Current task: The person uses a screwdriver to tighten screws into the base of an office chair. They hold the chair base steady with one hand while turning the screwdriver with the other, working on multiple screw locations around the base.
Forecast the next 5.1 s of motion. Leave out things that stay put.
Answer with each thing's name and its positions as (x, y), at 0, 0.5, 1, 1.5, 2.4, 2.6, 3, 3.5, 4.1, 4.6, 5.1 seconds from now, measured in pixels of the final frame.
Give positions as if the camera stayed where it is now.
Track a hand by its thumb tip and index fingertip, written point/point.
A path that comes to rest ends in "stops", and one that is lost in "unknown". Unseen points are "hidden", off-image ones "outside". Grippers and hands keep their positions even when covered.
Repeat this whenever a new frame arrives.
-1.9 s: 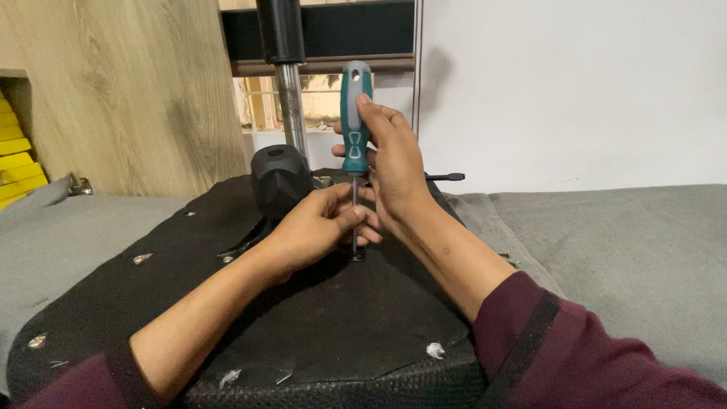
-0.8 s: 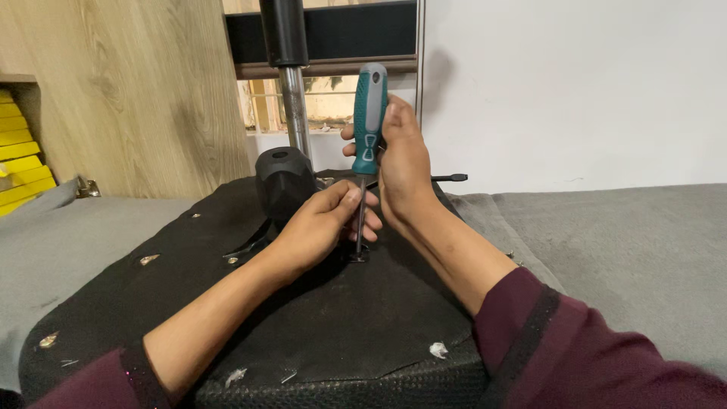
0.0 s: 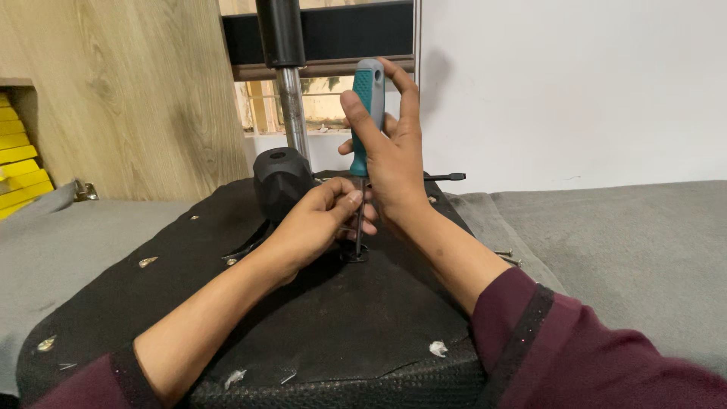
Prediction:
left hand: (358, 191)/(369, 203) (351, 186)/(367, 197) (364, 182)/(378, 195) (362, 190)/(374, 194) (360, 195)/(375, 192) (362, 199)/(373, 196) (352, 185)/(374, 189) (357, 191)/(375, 193) (361, 196)/(362, 194) (361, 195)/(371, 197) (368, 203)/(375, 202)
right hand: (351, 104)/(380, 70) (336, 115)/(360, 76) (364, 110)/(375, 74) (375, 103)/(375, 80) (369, 103)/(362, 99) (368, 101)/(355, 104) (372, 104)/(363, 100) (369, 107)/(365, 99) (347, 113)/(363, 98) (355, 111)/(376, 99) (358, 100)/(366, 103)

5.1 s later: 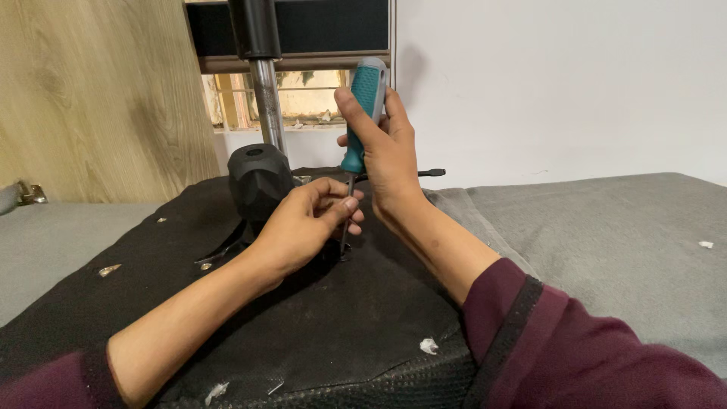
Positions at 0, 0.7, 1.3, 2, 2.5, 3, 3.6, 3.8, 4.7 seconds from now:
teal and grey screwdriver: (360, 142) (355, 142) (366, 142) (370, 143) (383, 146) (378, 145) (356, 140) (362, 141) (363, 141)
left hand: (352, 201)/(359, 200) (353, 201)/(355, 195) (352, 203)/(363, 194) (351, 201)/(363, 205) (363, 213)/(355, 200) (358, 209)/(356, 199) (361, 214)/(347, 210) (367, 216)/(349, 212) (354, 200)/(367, 200)
right hand: (342, 94)/(349, 97) (370, 89)/(362, 86) (396, 84)/(375, 78) (364, 99)/(394, 55) (378, 94)/(408, 54) (383, 86)/(398, 60) (381, 94)/(375, 61) (387, 92)/(372, 76) (368, 101)/(382, 73)

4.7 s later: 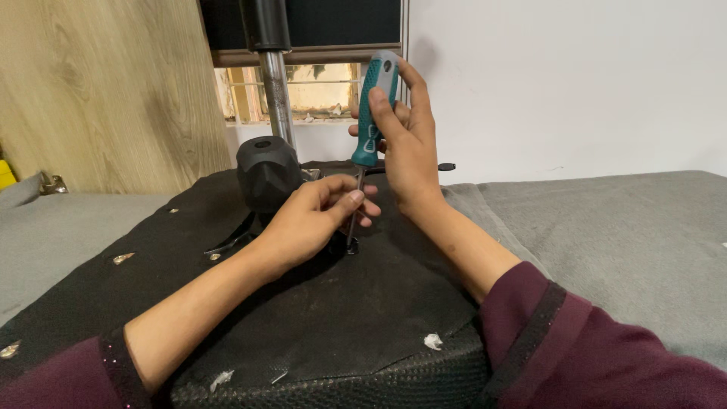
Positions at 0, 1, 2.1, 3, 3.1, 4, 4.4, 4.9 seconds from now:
left hand: (361, 194)/(374, 194) (356, 194)/(370, 187) (365, 209)/(376, 195) (356, 195)/(366, 198) (358, 196)/(358, 198) (354, 189)/(373, 198) (356, 194)/(369, 200) (356, 195)/(371, 203)
right hand: (376, 93)/(392, 64) (398, 89)/(405, 51) (362, 91)/(364, 77) (359, 98)/(351, 95) (371, 92)/(363, 84) (379, 94)/(375, 85) (381, 94)/(383, 87) (380, 84)/(372, 86)

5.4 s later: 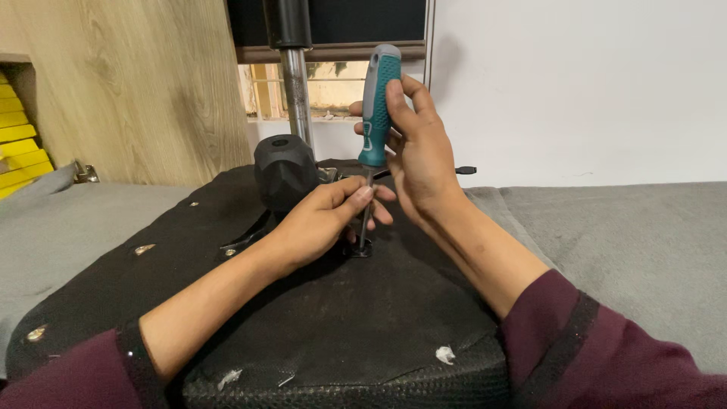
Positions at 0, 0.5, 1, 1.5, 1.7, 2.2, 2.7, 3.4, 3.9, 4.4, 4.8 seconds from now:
teal and grey screwdriver: (376, 134) (381, 134) (382, 133) (385, 134) (385, 135) (369, 131) (369, 132) (373, 132) (376, 133) (374, 132) (386, 115)
left hand: (371, 190)/(390, 202) (371, 192)/(392, 201) (368, 189)/(383, 195) (375, 195)/(382, 204) (375, 198)/(372, 205) (379, 196)/(363, 201) (370, 186)/(373, 196) (370, 185)/(372, 194) (371, 186)/(369, 196) (373, 182)/(380, 198) (371, 171)/(378, 140)
right hand: (393, 79)/(380, 80) (385, 87)/(382, 84) (419, 89)/(386, 102) (403, 85)/(377, 103) (384, 98)/(382, 96) (376, 95)/(358, 111) (387, 99)/(376, 87) (379, 96)/(367, 93) (373, 95)/(364, 107) (370, 99)/(368, 93) (404, 78)/(387, 71)

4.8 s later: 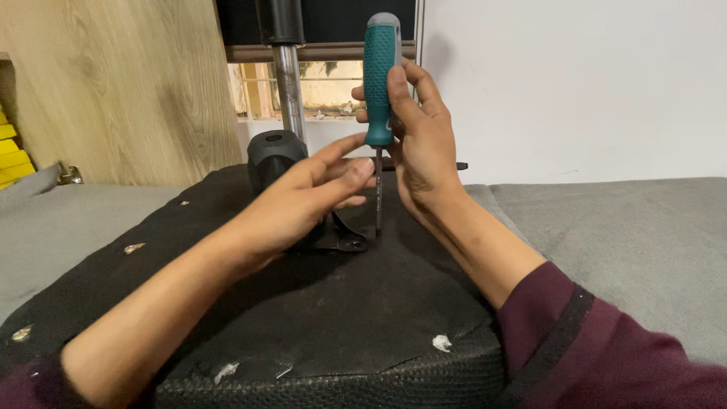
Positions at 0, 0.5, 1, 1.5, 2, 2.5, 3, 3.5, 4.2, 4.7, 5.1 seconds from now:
teal and grey screwdriver: (381, 109) (369, 116) (377, 120) (366, 127) (364, 126) (346, 125) (335, 128) (350, 129) (367, 130) stops
left hand: (367, 163)/(372, 134) (265, 186)/(244, 152) (241, 69)/(279, 76) (283, 107)/(306, 123) (341, 151)/(340, 138) (328, 72)/(320, 57) (337, 95)/(324, 107) (330, 76)/(334, 64) (355, 84)/(360, 63) (352, 82)/(348, 57) (351, 88)/(359, 73)
right hand: (398, 73)/(381, 66) (390, 78)/(358, 88) (405, 87)/(370, 83) (375, 82)/(361, 85) (367, 65)/(374, 56) (335, 35)/(329, 47) (340, 59)/(339, 45) (345, 59)/(345, 49) (391, 63)/(378, 43) (400, 53)/(374, 48) (401, 56)/(379, 55)

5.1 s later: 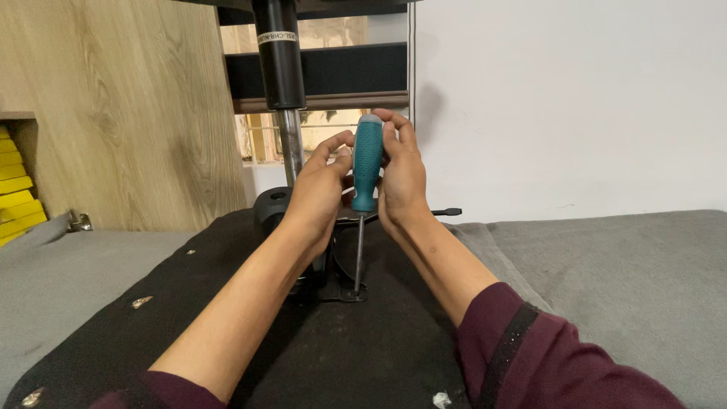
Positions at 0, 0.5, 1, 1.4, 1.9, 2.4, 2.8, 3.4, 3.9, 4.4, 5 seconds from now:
teal and grey screwdriver: (365, 187) (364, 187) (360, 187) (362, 186) (362, 186) (354, 186) (357, 186) (356, 187) (348, 188) (361, 187) (363, 183)
left hand: (348, 152)/(355, 136) (345, 148)/(343, 131) (348, 148)/(340, 135) (336, 147)/(341, 133) (351, 151)/(352, 143) (355, 161)/(361, 155) (346, 172)/(356, 152) (338, 174)/(360, 156) (354, 185)/(345, 161) (357, 179)/(349, 160) (361, 186)/(352, 167)
right hand: (392, 123)/(372, 121) (388, 115)/(362, 121) (370, 117)/(357, 118) (380, 125)/(364, 114) (385, 116)/(361, 114) (348, 128)/(345, 121) (356, 128)/(355, 111) (345, 147)/(361, 118) (332, 154)/(348, 114) (363, 134)/(359, 119) (388, 131)/(365, 121)

